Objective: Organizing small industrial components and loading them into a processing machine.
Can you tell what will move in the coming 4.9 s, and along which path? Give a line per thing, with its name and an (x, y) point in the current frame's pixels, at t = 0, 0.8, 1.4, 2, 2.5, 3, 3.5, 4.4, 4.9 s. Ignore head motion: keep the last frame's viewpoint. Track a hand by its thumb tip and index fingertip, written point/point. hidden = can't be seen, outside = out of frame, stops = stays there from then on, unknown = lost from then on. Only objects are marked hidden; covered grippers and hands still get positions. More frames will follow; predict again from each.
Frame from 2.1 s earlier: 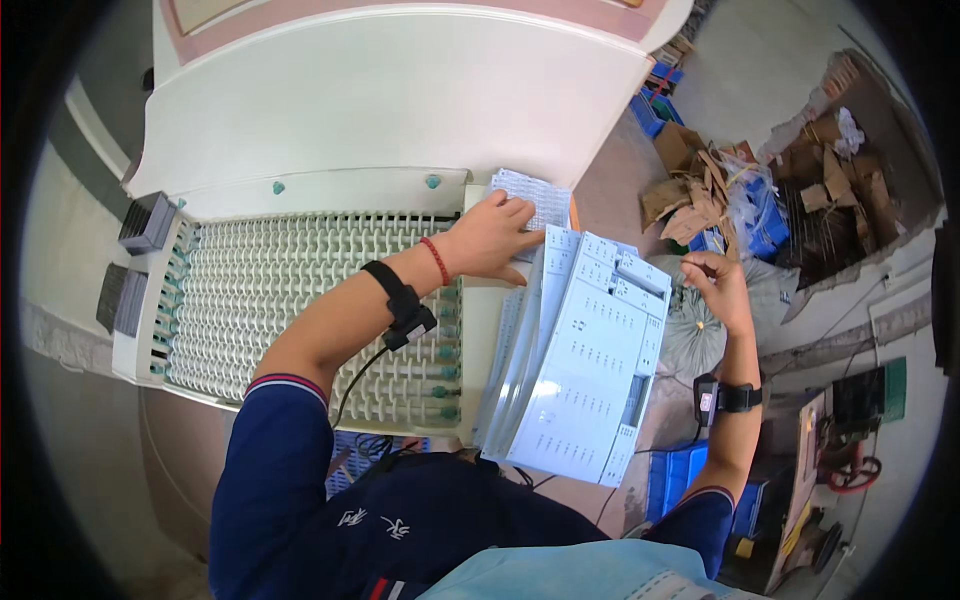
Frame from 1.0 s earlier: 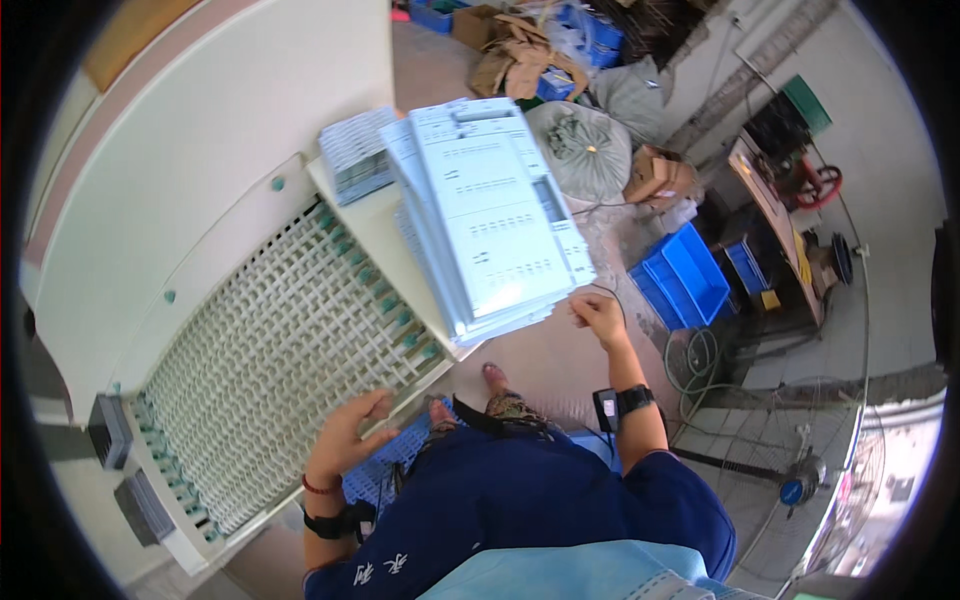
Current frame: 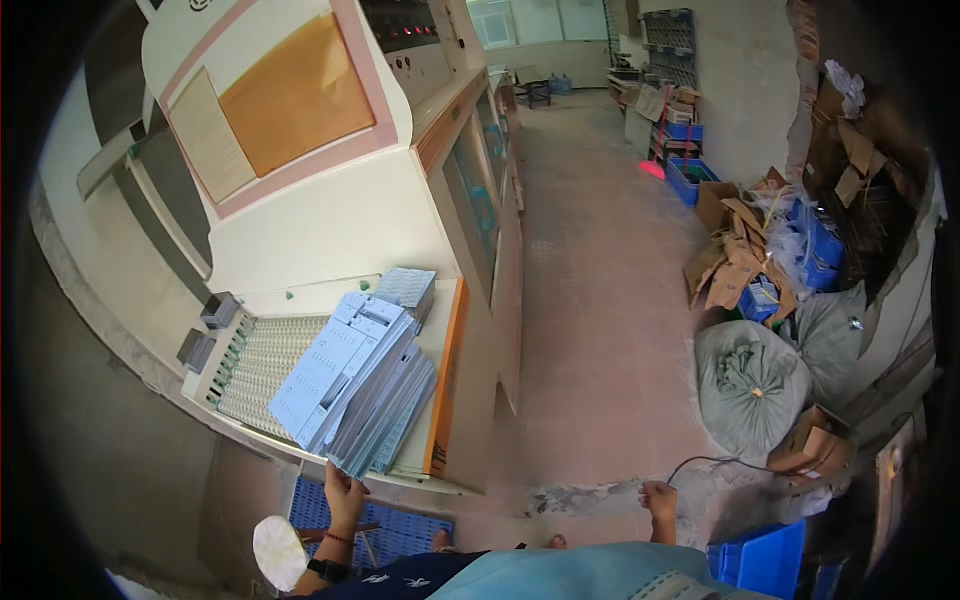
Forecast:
translucent cover panel with teal handle: (473, 192) (473, 192) (473, 192) (473, 192) (473, 192) (473, 192) (473, 192) (475, 191) (543, 276)
left hand: (353, 479)/(341, 461) (361, 480)/(357, 484) (363, 476)/(368, 489) (371, 484)/(375, 486) (378, 513)/(368, 502) (422, 545)/(421, 542) (523, 455)/(529, 463) (475, 200)/(481, 205) (566, 280)/(572, 281)
right hand: (649, 489)/(645, 492) (635, 482)/(631, 484) (631, 483)/(628, 486) (631, 468)/(630, 470) (632, 405)/(631, 408) (635, 355)/(634, 358) (679, 286)/(679, 293) (621, 201)/(622, 205) (581, 197)/(583, 200)

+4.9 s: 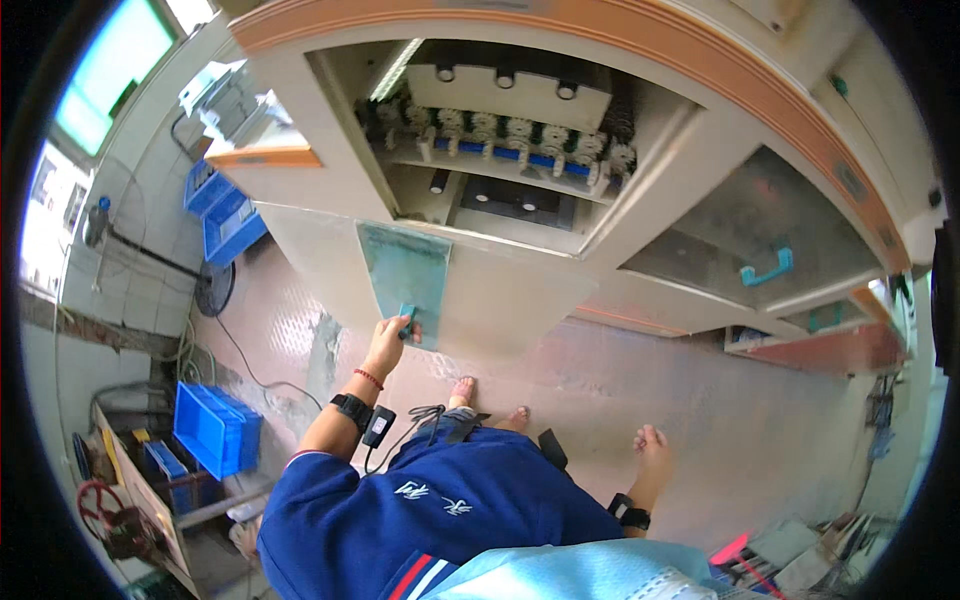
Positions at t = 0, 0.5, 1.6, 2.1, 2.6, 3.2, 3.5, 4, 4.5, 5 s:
translucent cover panel with teal handle: (408, 285) (362, 307) (434, 272) (440, 267) (492, 215) (498, 182) (501, 167) (486, 135) (514, 140) (518, 157)
left hand: (406, 322)/(417, 336) (373, 342)/(388, 348) (426, 310)/(435, 325) (435, 304)/(448, 313) (477, 264)/(487, 279) (484, 231)/(493, 250) (486, 214)/(496, 234) (482, 170)/(495, 184) (474, 141)/(489, 150) (449, 142)/(456, 158)
right hand: (654, 429)/(650, 431) (618, 388)/(614, 390) (634, 425)/(630, 428) (631, 434)/(627, 436) (631, 441)/(625, 448) (634, 461)/(630, 465) (635, 467)/(629, 474) (619, 490)/(614, 490) (613, 484)/(608, 483) (614, 477)/(609, 477)

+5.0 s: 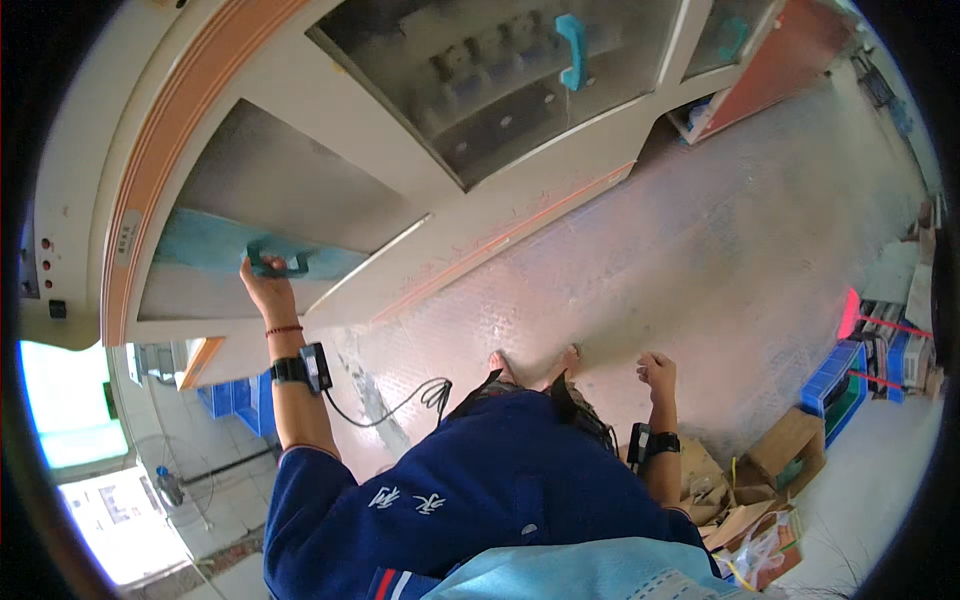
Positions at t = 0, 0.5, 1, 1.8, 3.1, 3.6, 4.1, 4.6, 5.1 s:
left hand: (247, 261)/(262, 263) (243, 261)/(258, 264) (245, 260)/(261, 271) (262, 276)/(278, 268) (758, 15)/(761, 10) outside outside outside outside
right hand: (646, 359)/(644, 361) (648, 347)/(646, 349) (660, 367)/(657, 369) (660, 368)/(656, 370) (834, 268)/(832, 272) (863, 89)/(861, 91) (833, 16)/(830, 10) unknown

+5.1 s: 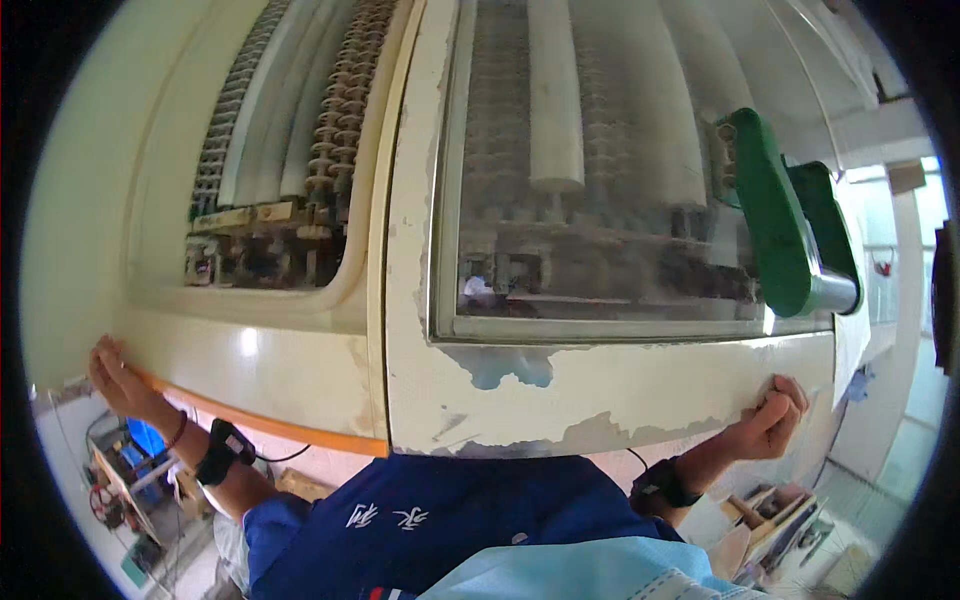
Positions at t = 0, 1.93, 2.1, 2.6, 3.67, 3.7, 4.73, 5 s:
white paper sheets: (850, 333) (911, 343) (905, 365) (901, 362) (899, 379) (899, 379) (907, 367) (904, 367)
left hand: (105, 356)/(104, 346) (447, 462)/(400, 408) (378, 462)/(344, 409) (708, 509)/(694, 489) (858, 364)/(867, 353) (860, 363)/(867, 352) (897, 357)/(901, 346) (894, 350)/(899, 340)
right hand: (787, 399)/(770, 398) (903, 423)/(904, 425) (885, 446)/(892, 445) (896, 423)/(888, 422) (893, 412)/(894, 417) (892, 415)/(893, 421) (902, 389)/(899, 391) (895, 407)/(892, 406)

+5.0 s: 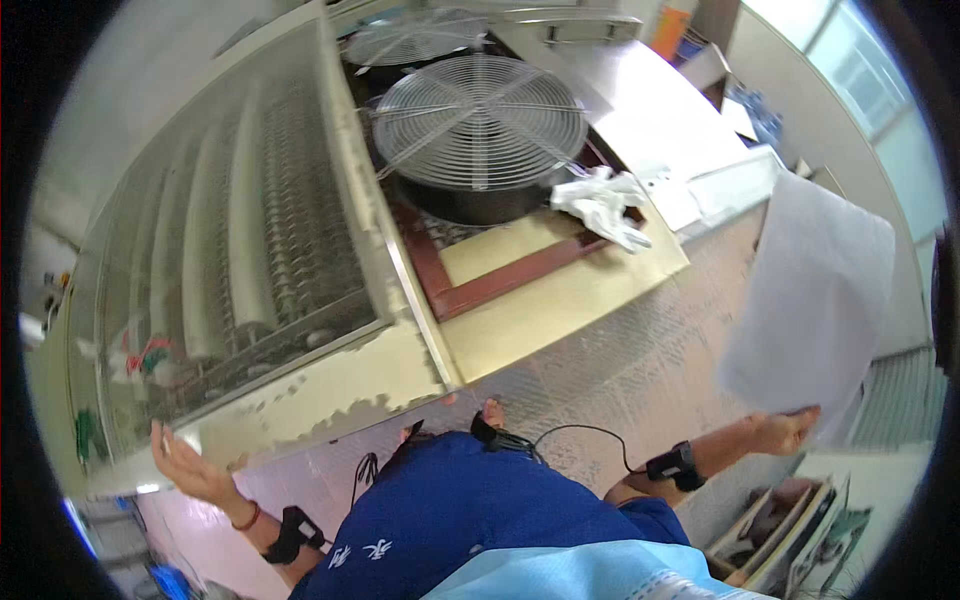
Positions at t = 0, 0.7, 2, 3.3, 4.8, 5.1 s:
white paper sheets: (810, 300) (324, 177) (225, 362) stops
left hand: (175, 450)/(155, 433) (177, 432)/(158, 423) (179, 428)/(162, 419) outside/(290, 583) (317, 538)/(328, 522) (318, 536)/(328, 520)
right hand: (815, 417)/(810, 411) (451, 350)/(421, 309) (363, 484)/(327, 468) (347, 580)/(340, 574) (476, 97)/(477, 95) (477, 96)/(479, 90)

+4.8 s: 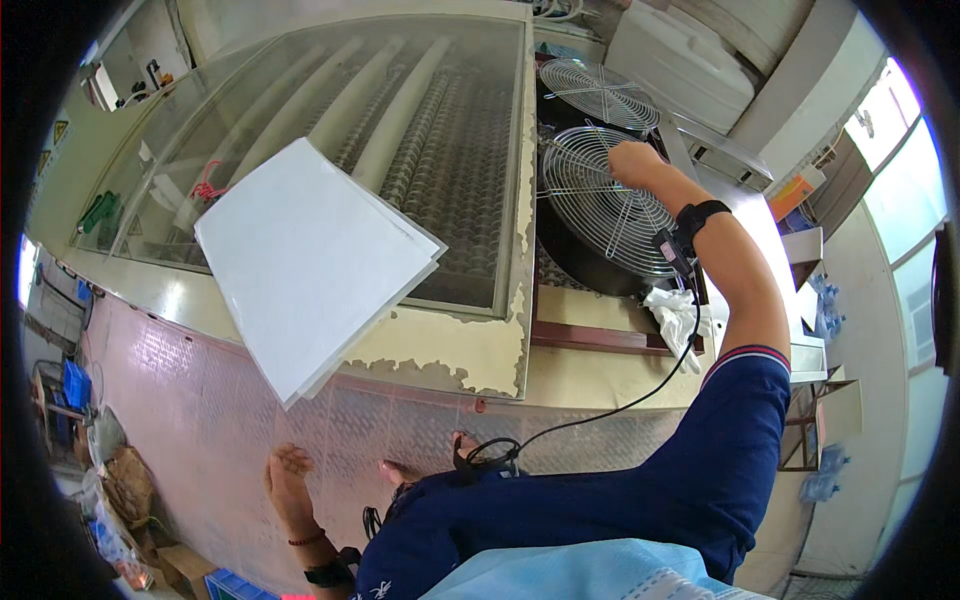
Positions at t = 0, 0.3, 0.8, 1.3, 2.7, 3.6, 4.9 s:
small thin strip: hidden hidden (652, 303) (261, 554) hidden hidden hidden
left hand: (273, 461)/(292, 453) (274, 459)/(292, 451) (273, 458)/(287, 455) (264, 567)/(257, 558) outside (107, 502)/(107, 501) (53, 376)/(54, 376)
right hand: (621, 176)/(622, 174) (623, 176)/(626, 171) (648, 340)/(650, 339) (292, 553)/(280, 549) (136, 525)/(134, 524) (75, 408)/(75, 405) (56, 321)/(56, 319)

